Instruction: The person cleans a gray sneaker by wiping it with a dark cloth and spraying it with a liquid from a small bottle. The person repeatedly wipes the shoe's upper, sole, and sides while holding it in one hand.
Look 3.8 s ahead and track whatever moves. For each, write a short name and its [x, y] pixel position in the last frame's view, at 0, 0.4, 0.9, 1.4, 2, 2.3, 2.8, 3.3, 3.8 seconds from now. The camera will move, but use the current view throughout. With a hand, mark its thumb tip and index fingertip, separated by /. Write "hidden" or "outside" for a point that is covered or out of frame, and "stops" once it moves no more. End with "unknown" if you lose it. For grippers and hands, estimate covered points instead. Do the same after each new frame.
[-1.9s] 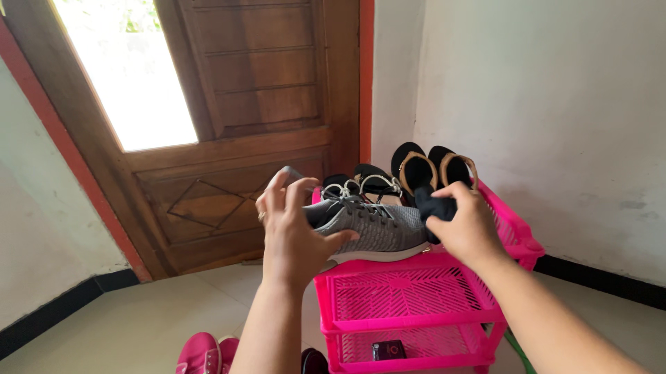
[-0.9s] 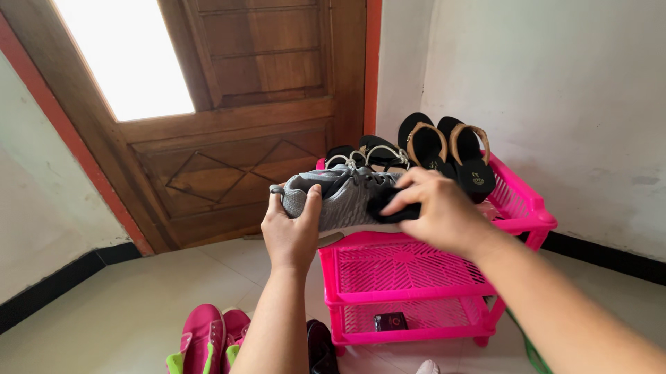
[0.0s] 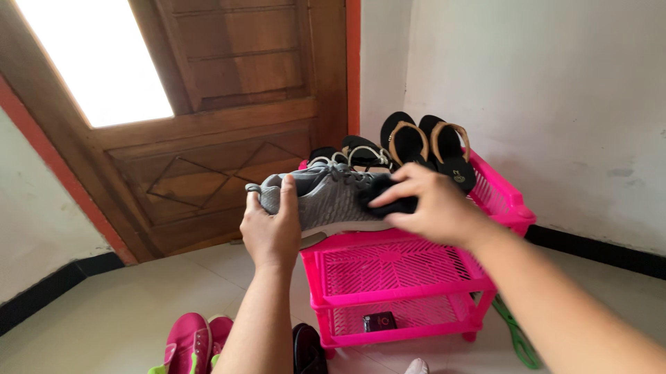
dark cloth: [387, 196] [390, 170] [360, 202] [435, 164] [398, 182] [326, 171] [372, 170] [441, 175] [376, 217]
left hand: [289, 178]/[274, 191] [274, 168]/[266, 204] [273, 176]/[259, 199] [274, 178]/[266, 199] [273, 177]/[261, 197] stops
right hand: [392, 222]/[376, 203] [385, 187]/[377, 165] [360, 222]/[354, 209] [432, 166]/[430, 146] [385, 200]/[388, 178] [329, 206]/[313, 183] [369, 193]/[353, 175] [440, 179]/[434, 159] [368, 227]/[368, 211]

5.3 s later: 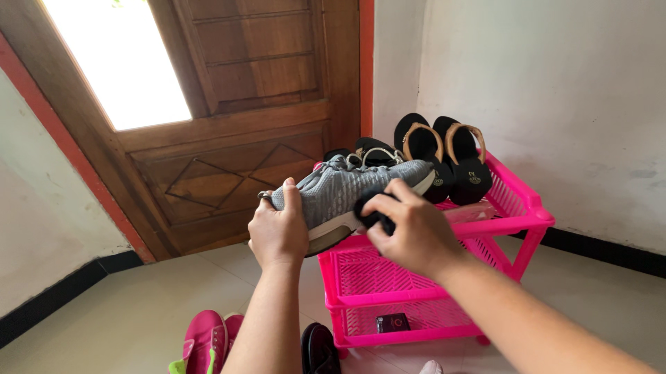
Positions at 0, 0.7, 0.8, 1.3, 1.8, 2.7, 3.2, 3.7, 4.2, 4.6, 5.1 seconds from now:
dark cloth: [375, 211] [447, 186] [433, 176] [381, 213] [448, 189] [405, 180] [410, 175] [368, 218] [438, 183] [476, 187] [481, 208]
clear spray bottle with gold nozzle: [464, 214] [464, 214] [464, 214] [464, 214] [464, 214] [464, 214] [464, 214] [464, 214] [464, 214] [464, 214] [450, 216]
right hand: [373, 227]/[368, 214] [437, 178]/[436, 166] [419, 181]/[413, 167] [367, 229]/[358, 220] [438, 191]/[434, 178] [404, 184]/[391, 166] [403, 183]/[388, 167] [363, 238]/[350, 227] [433, 200]/[423, 194] [470, 215]/[456, 195] [429, 231]/[423, 219]

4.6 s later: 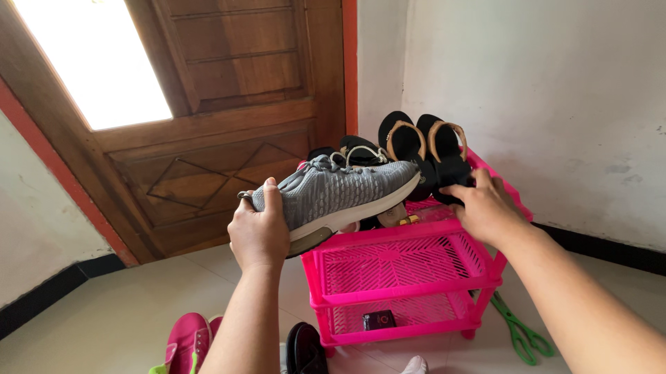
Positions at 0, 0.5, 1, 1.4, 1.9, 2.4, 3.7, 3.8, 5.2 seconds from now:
dark cloth: [454, 185] [457, 206] [457, 206] [457, 206] [457, 206] [457, 206] [457, 206] [457, 206] [452, 208]
clear spray bottle with gold nozzle: [434, 215] [422, 215] [445, 189] [433, 231] [411, 259] [401, 255] [366, 237] [375, 232] [416, 214]
right hand: [455, 212]/[441, 191] [415, 228]/[409, 216] [433, 195]/[426, 190] [391, 178]/[366, 160] [363, 233]/[329, 208] [347, 232]/[336, 201] [344, 232]/[342, 210] [352, 230]/[351, 210] [454, 224]/[462, 202]

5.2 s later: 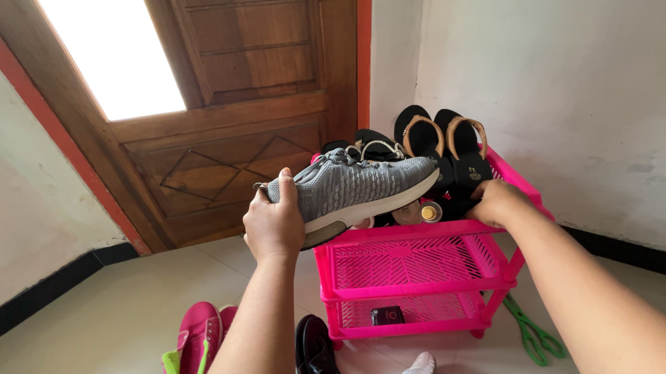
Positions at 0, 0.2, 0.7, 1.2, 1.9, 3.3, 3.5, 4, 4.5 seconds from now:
dark cloth: [465, 204] [466, 200] [462, 149] [318, 235] [355, 226] [441, 184] [413, 198] [328, 243] [384, 218]
right hand: [466, 221]/[475, 198] [476, 212]/[475, 191] [492, 143]/[468, 125] [325, 267]/[323, 232] [380, 243]/[356, 221] [434, 191]/[444, 168] [404, 210]/[410, 187] [344, 262]/[318, 232] [383, 227]/[380, 204]

